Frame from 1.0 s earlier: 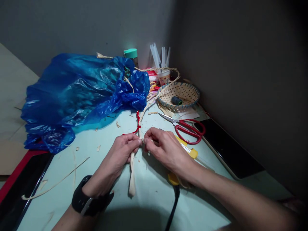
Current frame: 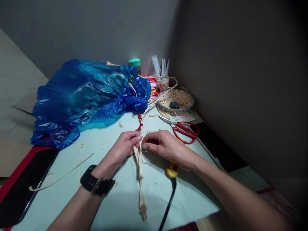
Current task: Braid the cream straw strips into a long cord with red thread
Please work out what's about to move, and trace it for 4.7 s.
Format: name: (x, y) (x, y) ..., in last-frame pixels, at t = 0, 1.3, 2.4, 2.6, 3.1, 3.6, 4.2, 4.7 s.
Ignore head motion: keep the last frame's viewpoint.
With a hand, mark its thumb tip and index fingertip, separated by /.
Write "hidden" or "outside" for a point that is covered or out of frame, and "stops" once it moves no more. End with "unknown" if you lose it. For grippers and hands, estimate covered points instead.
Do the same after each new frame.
braided cream straw cord: (143, 118) (149, 113) (148, 115) (148, 116) (148, 115) (144, 120) (147, 119) (148, 118)
red thread: (140, 124) (141, 127) (141, 130) (141, 131) (141, 131) (138, 126) (142, 124) (142, 124)
left hand: (144, 137)/(142, 144) (139, 131)/(138, 138) (142, 139)/(139, 147) (142, 139)/(138, 147) (141, 141)/(136, 147) (134, 135)/(133, 144) (129, 134)/(133, 127) (147, 136)/(146, 137)

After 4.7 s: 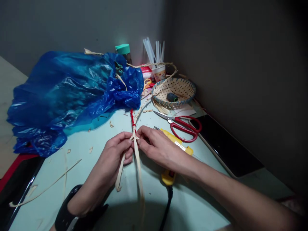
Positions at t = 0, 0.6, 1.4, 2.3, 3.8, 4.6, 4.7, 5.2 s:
left hand: (136, 138)/(137, 139) (139, 142)/(139, 140) (135, 144)/(138, 149) (137, 141)/(137, 140) (134, 144)/(134, 140) (132, 144)/(132, 152) (132, 144)/(133, 151) (134, 148)/(136, 158)
right hand: (138, 138)/(139, 143) (141, 138)/(140, 141) (141, 138)/(138, 144) (138, 142)/(136, 147) (136, 139)/(136, 143) (140, 143)/(143, 154) (139, 143)/(140, 155) (139, 143)/(140, 155)

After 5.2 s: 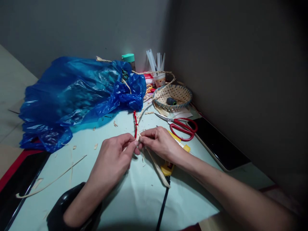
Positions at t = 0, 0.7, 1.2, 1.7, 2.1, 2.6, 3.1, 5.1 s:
left hand: (139, 142)/(140, 152) (144, 138)/(144, 140) (143, 140)/(140, 145) (140, 143)/(136, 150) (140, 140)/(135, 145) (142, 141)/(139, 146) (141, 151)/(137, 161) (143, 140)/(146, 135)
right hand: (143, 139)/(144, 149) (141, 140)/(139, 151) (146, 145)/(148, 153) (142, 155)/(143, 159) (137, 147)/(143, 148) (139, 141)/(141, 150) (141, 140)/(145, 153) unknown

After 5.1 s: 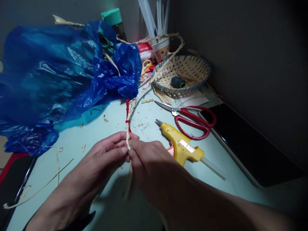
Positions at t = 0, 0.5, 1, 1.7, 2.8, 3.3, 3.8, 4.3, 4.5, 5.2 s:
braided cream straw cord: (132, 109) (128, 114) (125, 121) (122, 120) (119, 117) (126, 113) (119, 119) (121, 120) (123, 119) (124, 118)
left hand: (133, 146)/(138, 138) (134, 161)/(134, 147) (130, 153)/(121, 158) (127, 159)/(124, 154) (120, 156)/(119, 156) (122, 179)/(136, 172) (121, 156)/(127, 146) (130, 167)/(129, 159) (129, 163)/(128, 163) (128, 165)/(128, 169)

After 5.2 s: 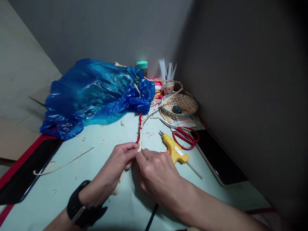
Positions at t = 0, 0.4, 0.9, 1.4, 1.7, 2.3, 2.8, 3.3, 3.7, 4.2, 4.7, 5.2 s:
left hand: (141, 152)/(140, 155) (141, 150)/(140, 153) (138, 149)/(138, 157) (144, 165)/(145, 170) (123, 137)/(126, 135) (142, 148)/(141, 146) (140, 150)/(138, 159) (142, 151)/(135, 155) (141, 150)/(139, 156) (138, 154)/(134, 167) (142, 170)/(144, 178) (145, 150)/(147, 150)
right hand: (142, 164)/(139, 162) (141, 145)/(144, 152) (141, 146)/(150, 157) (140, 147)/(144, 159) (141, 147)/(142, 159) (140, 152)/(141, 161) (151, 166)/(145, 168) (142, 172)/(137, 172) (142, 143)/(141, 153) (143, 150)/(147, 162) (140, 149)/(139, 161) (140, 151)/(139, 161)

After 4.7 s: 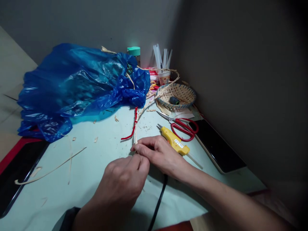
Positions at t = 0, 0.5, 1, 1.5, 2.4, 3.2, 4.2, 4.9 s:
braided cream straw cord: (139, 117) (141, 117) (142, 118) (141, 118) (139, 116) (134, 121) (131, 118) (132, 118)
red-handled scissors: (178, 124) (178, 124) (178, 124) (178, 124) (178, 124) (175, 124) (180, 183) (165, 158)
left hand: (142, 168)/(144, 176) (143, 147)/(145, 146) (143, 149)/(144, 150) (139, 147)/(142, 148) (132, 147)/(134, 145) (125, 146)/(123, 140) (120, 142)/(109, 141) (121, 142)/(114, 142)
right hand: (137, 146)/(138, 159) (138, 148)/(138, 159) (147, 153)/(151, 162) (142, 175)/(143, 178) (165, 205)/(165, 222) (178, 127)/(178, 127) (171, 197)/(183, 157) (164, 169)/(163, 149)

